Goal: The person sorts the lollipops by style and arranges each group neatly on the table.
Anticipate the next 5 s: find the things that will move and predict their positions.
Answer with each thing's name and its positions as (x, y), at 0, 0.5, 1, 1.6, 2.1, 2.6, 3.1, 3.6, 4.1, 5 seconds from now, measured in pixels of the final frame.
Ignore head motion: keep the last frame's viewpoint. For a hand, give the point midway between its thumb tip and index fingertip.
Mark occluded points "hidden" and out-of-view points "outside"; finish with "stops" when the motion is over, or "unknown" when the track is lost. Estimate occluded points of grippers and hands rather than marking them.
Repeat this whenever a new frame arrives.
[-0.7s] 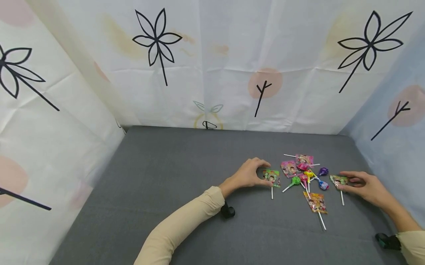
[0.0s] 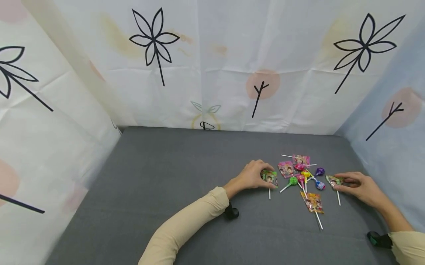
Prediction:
green flat-wrapped lollipop: (270, 177) (269, 178) (270, 178) (270, 178) (269, 177) (270, 176) (269, 175) (256, 170) (240, 163) (219, 156)
left hand: (275, 181) (274, 181) (273, 180) (274, 180) (274, 180) (274, 179) (273, 177) (259, 170) (243, 162) (220, 155)

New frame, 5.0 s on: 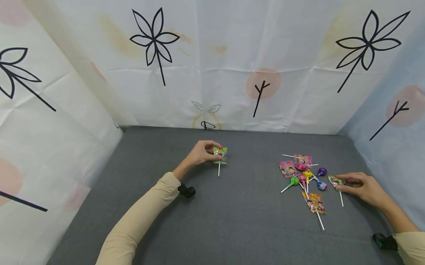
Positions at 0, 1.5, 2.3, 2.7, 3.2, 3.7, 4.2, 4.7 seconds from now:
green flat-wrapped lollipop: (220, 156) (206, 156) stops
green flat-wrapped lollipop: (337, 183) (338, 183) (338, 182) (339, 183) (341, 182) (342, 178) (339, 167) (325, 163)
left hand: (221, 154) (205, 155) stops
right hand: (338, 184) (337, 184) (338, 182) (338, 183) (342, 181) (345, 177) (342, 166) (329, 162)

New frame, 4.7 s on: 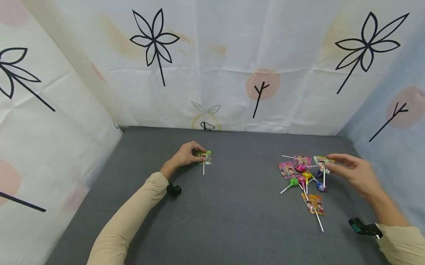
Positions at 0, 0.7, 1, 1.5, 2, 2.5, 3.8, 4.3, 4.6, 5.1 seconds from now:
green flat-wrapped lollipop: (324, 164) (286, 162) (271, 160) (254, 156) (239, 158) (228, 157) (219, 156) stops
right hand: (328, 163) (290, 160) (274, 159) (257, 155) (240, 157) (229, 156) (218, 153) stops

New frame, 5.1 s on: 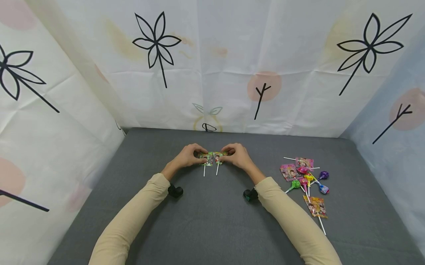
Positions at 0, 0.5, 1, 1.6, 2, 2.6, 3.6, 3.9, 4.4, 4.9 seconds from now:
right hand: (219, 155) (230, 152) (248, 157) (279, 164) (292, 164) (306, 175) (313, 197) (314, 200) (312, 203) (313, 204)

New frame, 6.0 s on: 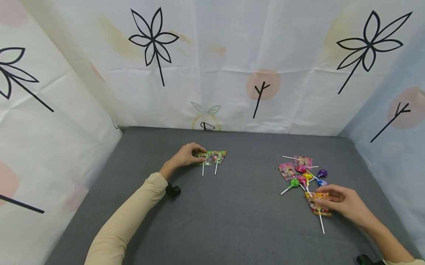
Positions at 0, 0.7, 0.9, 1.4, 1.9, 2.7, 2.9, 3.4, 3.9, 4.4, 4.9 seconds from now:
orange flat-wrapped lollipop: (319, 203) (315, 194) (312, 189) (303, 185) (288, 183) (264, 169) (260, 168) (253, 164) (246, 162) (239, 162) (235, 160)
right hand: (317, 197) (316, 187) (314, 184) (304, 182) (290, 180) (265, 169) (261, 168) (252, 164) (245, 161) (237, 160) (233, 158)

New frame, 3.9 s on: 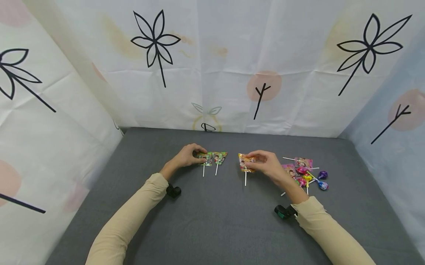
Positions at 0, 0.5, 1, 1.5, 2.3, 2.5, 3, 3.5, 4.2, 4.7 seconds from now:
orange flat-wrapped lollipop: (247, 163) (240, 162) (235, 161) stops
right hand: (246, 162) (238, 161) (234, 159) (232, 159) (234, 159) (236, 158) (245, 156) (264, 158) (282, 161) (292, 156)

